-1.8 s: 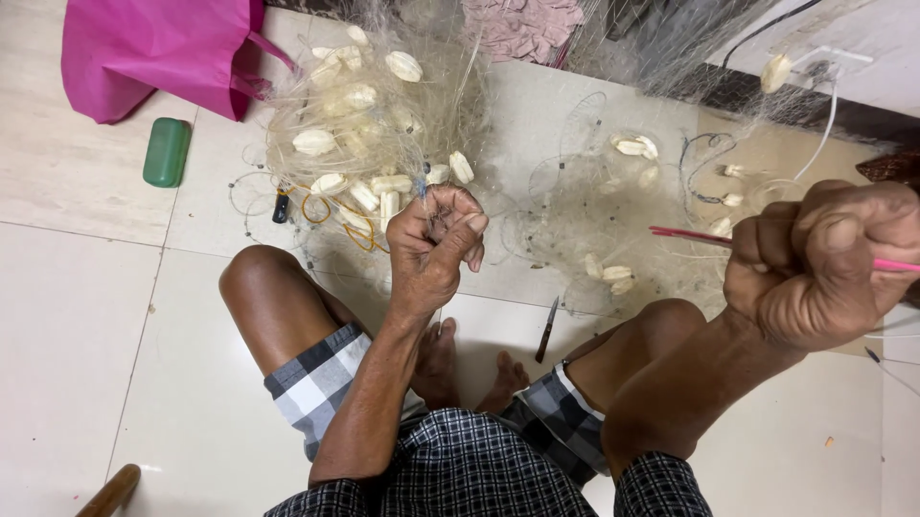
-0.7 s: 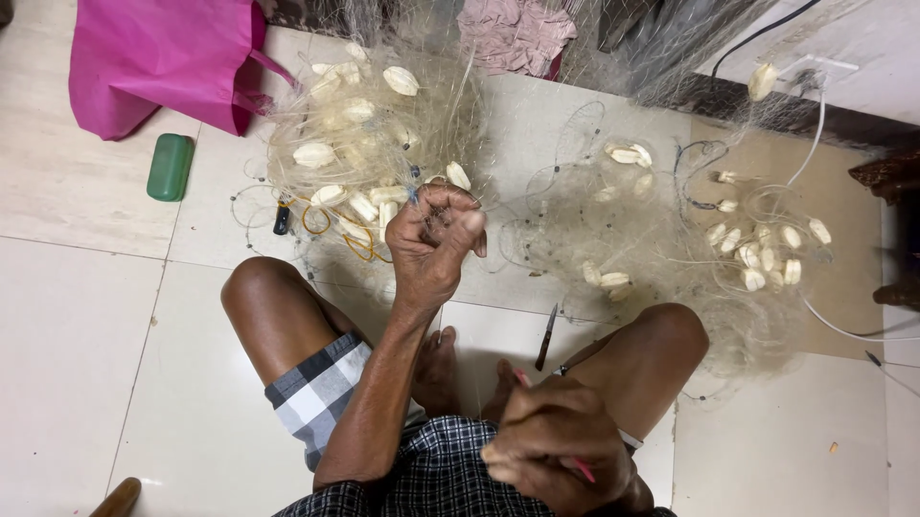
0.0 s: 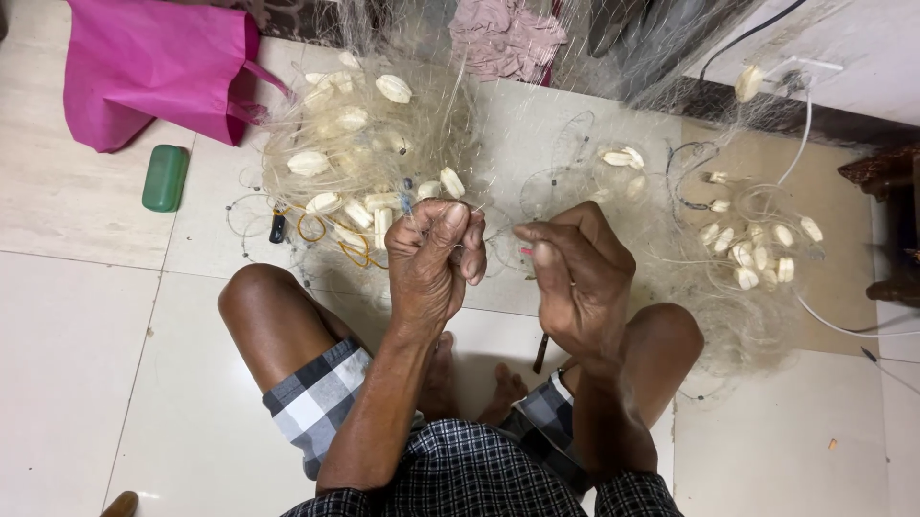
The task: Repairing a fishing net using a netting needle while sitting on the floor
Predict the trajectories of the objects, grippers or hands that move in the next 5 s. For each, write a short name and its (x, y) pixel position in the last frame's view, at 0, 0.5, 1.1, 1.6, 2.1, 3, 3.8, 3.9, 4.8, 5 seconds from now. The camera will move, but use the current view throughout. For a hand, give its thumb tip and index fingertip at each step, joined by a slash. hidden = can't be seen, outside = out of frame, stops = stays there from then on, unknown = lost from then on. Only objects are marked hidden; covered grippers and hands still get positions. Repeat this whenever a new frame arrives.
pink netting needle: (529, 251) (558, 244) (549, 243) (534, 247) (505, 265) (553, 279) (582, 291) (583, 290) (578, 280) (577, 279)
clear nylon fishing net with floats: (420, 194) (421, 200) (435, 204) (445, 206) (450, 205) (431, 205) stops
left hand: (453, 209)/(469, 215) (463, 217)/(477, 221) (471, 224)/(490, 232) (487, 227)/(492, 238) (502, 234)/(502, 240) (495, 231)/(493, 231) (472, 235)/(492, 233) (476, 235)/(496, 234) (495, 261)/(493, 242) (496, 259)/(491, 243)
right hand: (544, 245)/(515, 228) (522, 220)/(518, 204) (522, 228)/(527, 223) (485, 255)/(483, 238) (473, 273)/(464, 275) (473, 283)/(506, 247) (597, 258)/(589, 263) (597, 255)/(589, 259) (590, 236)/(590, 236) (594, 234)/(591, 235)

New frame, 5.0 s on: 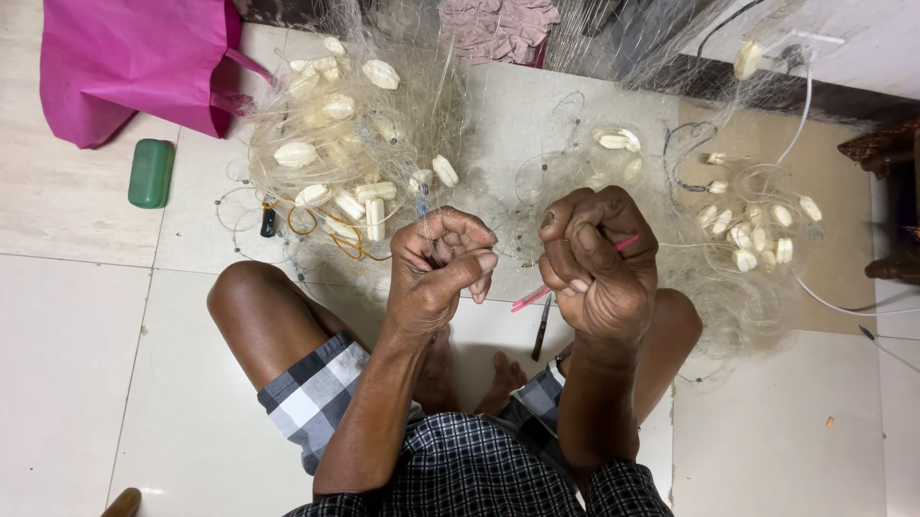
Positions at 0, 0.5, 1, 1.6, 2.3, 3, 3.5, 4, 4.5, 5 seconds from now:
pink netting needle: (574, 274) (574, 271) (573, 268) (573, 262) (608, 299) (711, 329) (817, 263) (882, 186) (886, 179) (890, 182)
left hand: (490, 255)/(484, 238) (489, 254)/(478, 237) (495, 256)/(492, 244) (504, 258)/(502, 245) (475, 241)/(475, 233) (464, 246)/(463, 235) (469, 246)/(469, 235) (481, 258)/(477, 231) (490, 248)/(487, 237) (484, 255)/(483, 246)
right hand: (590, 228)/(587, 229) (590, 225)/(589, 225) (588, 224)/(590, 221) (585, 216)/(586, 216) (559, 299)/(561, 271) (691, 342)/(686, 332) (784, 237)/(785, 241) (884, 115)/(868, 118) (900, 107)/(873, 114) (908, 105)/(900, 100)

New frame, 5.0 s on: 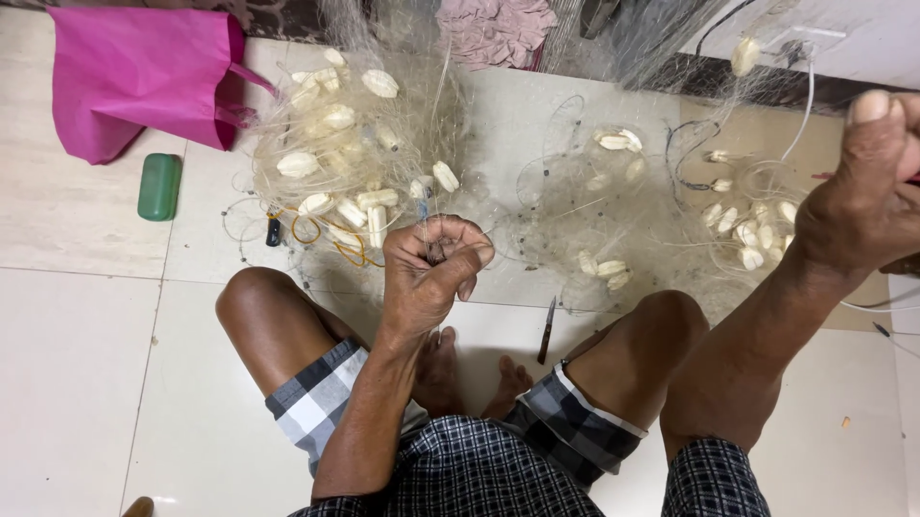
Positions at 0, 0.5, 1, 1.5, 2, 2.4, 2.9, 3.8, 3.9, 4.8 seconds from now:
pink netting needle: (884, 180) (880, 211) (824, 236) (688, 231) (633, 265) (623, 201) (597, 206) (558, 224) (558, 223) (453, 332)
clear nylon fishing net with floats: (428, 207) (425, 206) (406, 209) (384, 201) (390, 199) (393, 225) (398, 222) (418, 211) (420, 210) (438, 170)
left hand: (481, 257)/(480, 249) (480, 255)/(476, 246) (452, 245)/(460, 236) (414, 231)/(426, 233) (424, 231)/(437, 231) (444, 263)/(449, 248) (446, 262)/(457, 257) (500, 269)/(485, 237) (504, 271)/(483, 231) (509, 220)/(495, 185)
right hand: (899, 103)/(891, 98) (874, 144)/(864, 149) (814, 172)/(823, 189) (700, 207)/(681, 182) (587, 220)/(555, 197) (539, 214)/(529, 214) (523, 241)/(520, 233) (540, 250)/(513, 223) (487, 265)/(500, 226) (425, 372)/(441, 401)

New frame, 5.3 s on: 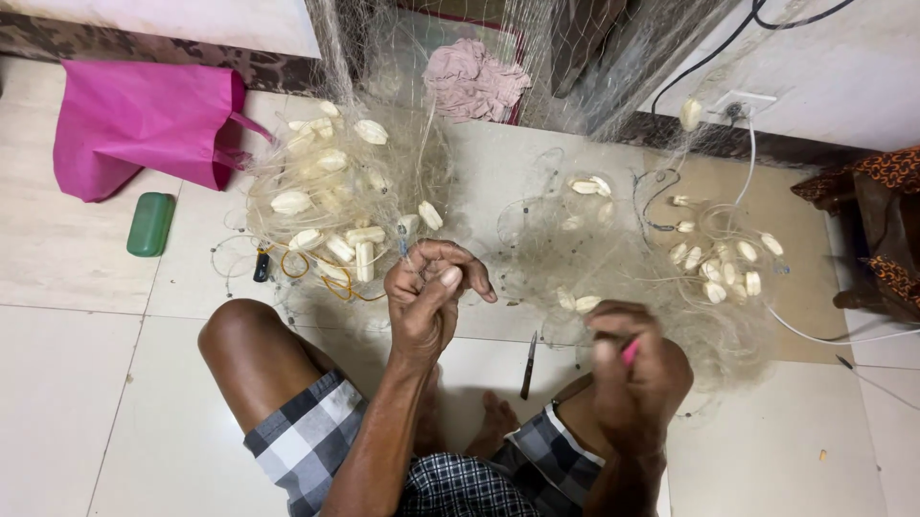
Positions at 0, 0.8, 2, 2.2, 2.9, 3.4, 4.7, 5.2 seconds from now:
pink netting needle: (630, 353) (669, 462) (477, 494) (455, 482) (423, 478) (417, 471) (404, 468) (408, 473)
clear nylon fishing net with floats: (417, 230) (410, 242) (391, 251) (385, 250) (398, 252) (415, 254) (413, 263) (408, 264)
left hand: (455, 276)/(464, 260) (446, 280)/(465, 269) (440, 295)/(438, 268) (441, 300)/(436, 273) (458, 302)/(453, 277) (475, 308)/(471, 281) (482, 313)/(472, 284) (462, 302)/(460, 290)
right hand: (596, 348)/(593, 333) (654, 479)/(642, 470) outside/(387, 503) outside/(358, 506) (363, 516)/(322, 503) (362, 509)/(319, 492) (333, 516)/(311, 482) outside/(318, 488)

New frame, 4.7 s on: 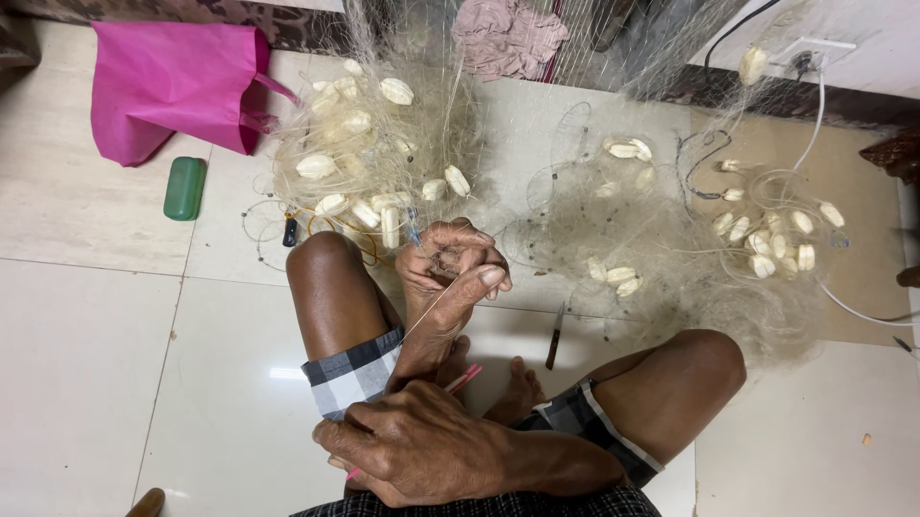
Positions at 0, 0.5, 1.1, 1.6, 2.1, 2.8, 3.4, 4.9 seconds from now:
pink netting needle: (415, 422) (419, 427) (717, 248) (616, 252) (522, 256) (515, 244) (540, 244) (604, 268)
clear nylon fishing net with floats: (424, 217) (419, 218) (418, 219) (419, 216) (420, 215) (436, 217) (461, 223) (456, 227)
left hand: (496, 271)/(486, 240) (475, 259)/(473, 246) (468, 255)/(469, 253) (473, 250)/(469, 250) (478, 247)/(477, 247) (505, 252)/(503, 254) (531, 265)/(532, 264) (520, 269)/(520, 268)
right hand: (347, 463)/(325, 430) (356, 469)/(331, 436) (731, 197)/(731, 145) (562, 249)/(520, 234) (515, 233)/(511, 218) (501, 239)/(499, 218) (540, 223)/(555, 211) (529, 302)/(526, 287)

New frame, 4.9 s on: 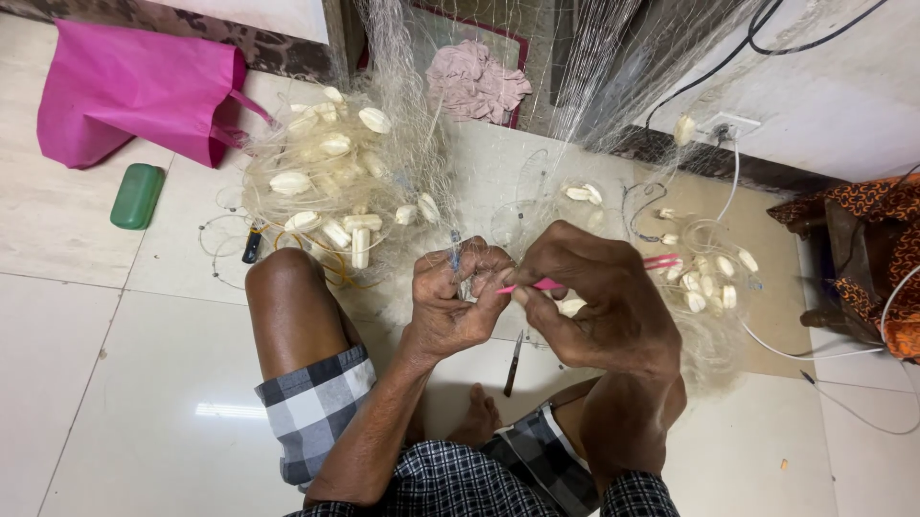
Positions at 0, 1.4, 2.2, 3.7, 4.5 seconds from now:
pink netting needle: (586, 276) (643, 384) (537, 458) (543, 458) (538, 465)
clear nylon fishing net with floats: (456, 240) (408, 212) (421, 217) (418, 230) (418, 226)
left hand: (510, 280)/(511, 278) (441, 255)/(438, 246) (455, 262)/(452, 255) (460, 278)/(463, 263) (468, 265)/(461, 258)
right hand: (522, 305)/(521, 291) (597, 384)/(583, 357) (506, 459)/(484, 446) (501, 461)/(492, 449) (503, 464)/(486, 455)

